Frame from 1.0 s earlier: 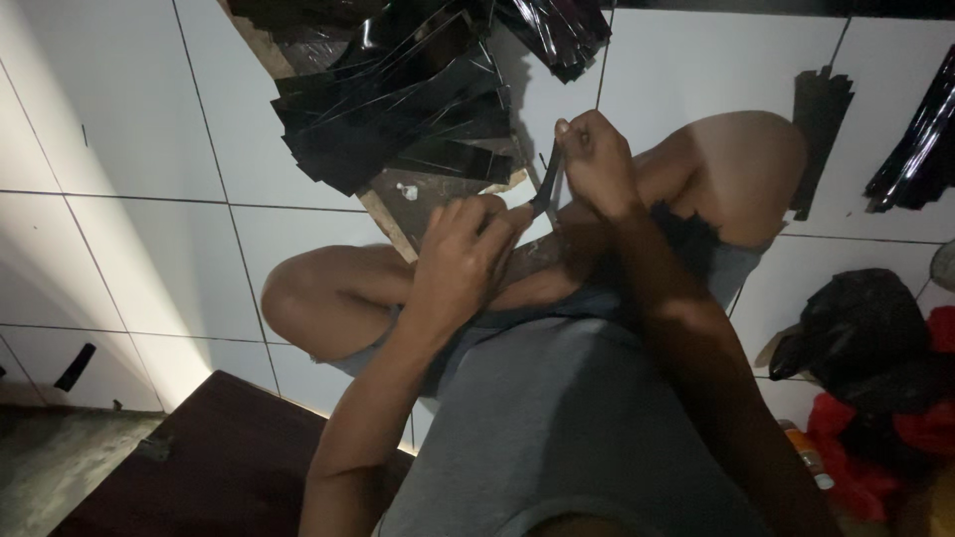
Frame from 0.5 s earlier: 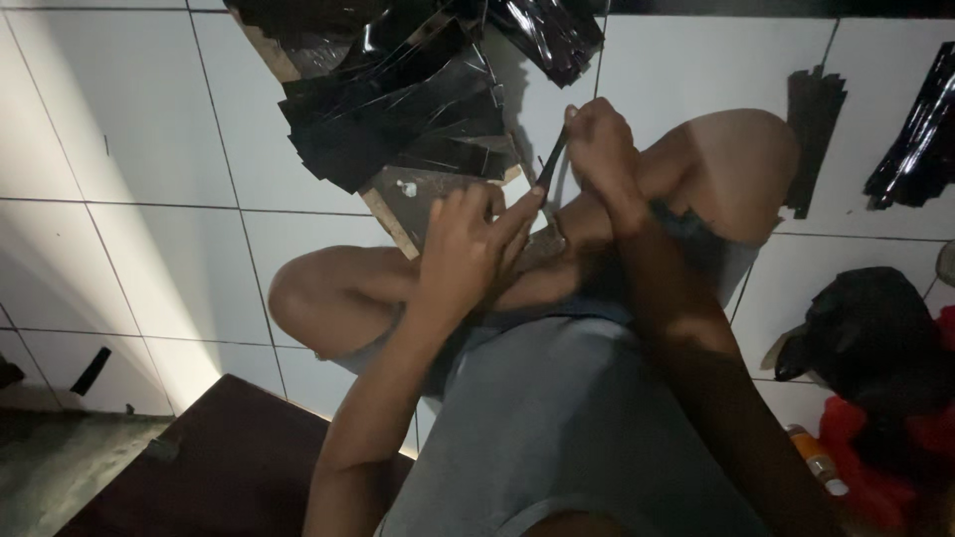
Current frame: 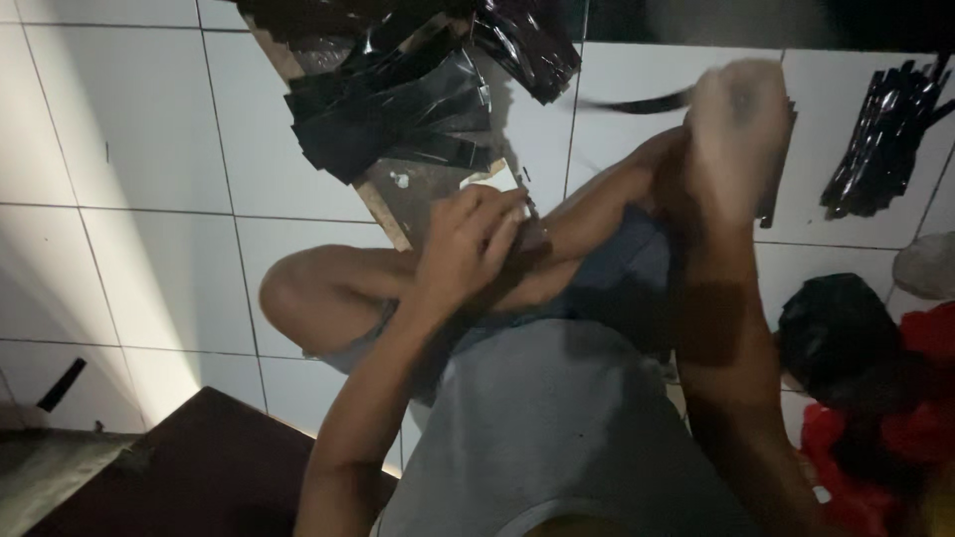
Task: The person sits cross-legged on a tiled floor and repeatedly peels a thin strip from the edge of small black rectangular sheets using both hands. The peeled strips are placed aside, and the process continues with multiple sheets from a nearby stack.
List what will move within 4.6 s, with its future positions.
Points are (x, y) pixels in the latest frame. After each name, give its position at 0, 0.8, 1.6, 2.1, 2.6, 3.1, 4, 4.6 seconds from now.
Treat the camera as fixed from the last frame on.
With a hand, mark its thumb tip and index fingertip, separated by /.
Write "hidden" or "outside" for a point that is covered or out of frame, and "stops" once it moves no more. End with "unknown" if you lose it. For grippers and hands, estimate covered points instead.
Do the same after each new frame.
narrow black plastic strip: (651, 103) (467, 207) (436, 219) (458, 219) (499, 206) (512, 201) (526, 201) (525, 209)
left hand: (518, 220)/(524, 189) (450, 235)/(458, 206) (484, 229)/(490, 202) (497, 241)/(494, 203) (485, 233)/(500, 205) (490, 227)/(508, 202) (501, 230)/(509, 206) (490, 246)/(505, 215)
right hand: (709, 89)/(715, 87) (528, 199)/(521, 178) (525, 211)/(509, 195) (548, 190)/(531, 169) (530, 173)/(538, 183) (535, 167)/(538, 182) stops

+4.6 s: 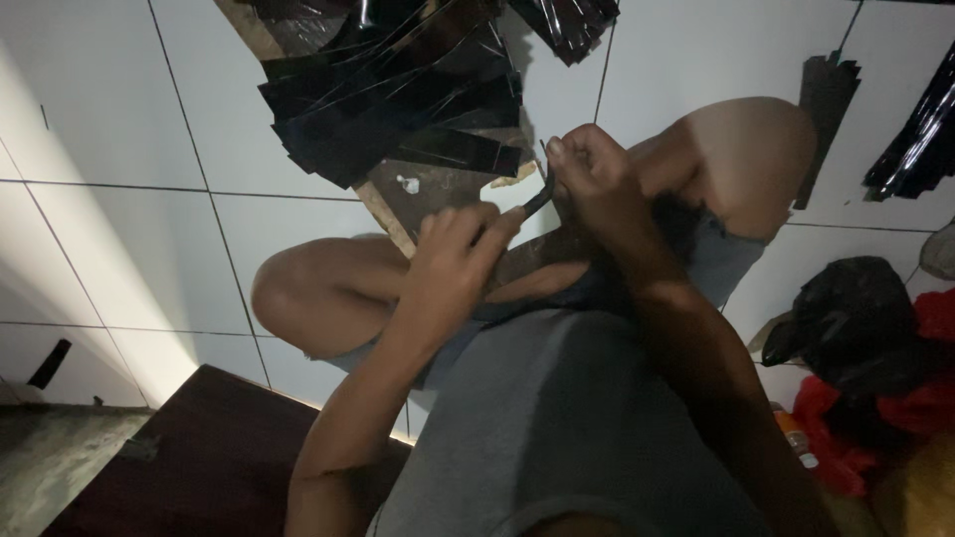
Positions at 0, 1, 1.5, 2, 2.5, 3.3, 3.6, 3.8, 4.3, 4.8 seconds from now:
narrow black plastic strip: (539, 197) (545, 187) (546, 175) (544, 172) (545, 161) hidden hidden hidden hidden hidden
left hand: (498, 241)/(516, 209) (515, 239)/(535, 208) (521, 236)/(537, 208) (527, 234)/(540, 211) (530, 231)/(543, 211) (507, 225)/(512, 192) (510, 222)/(514, 193) (502, 205)/(508, 178) (452, 110)/(420, 68) (414, 77)/(412, 71)
right hand: (554, 143)/(556, 161) (550, 130)/(552, 146) (547, 117)/(551, 137) (544, 119)/(550, 135) (551, 105)/(556, 118) (865, 164)/(870, 167) (781, 197)/(790, 196) (807, 182)/(815, 186) (759, 154)/(772, 143) (725, 154)/(734, 143)

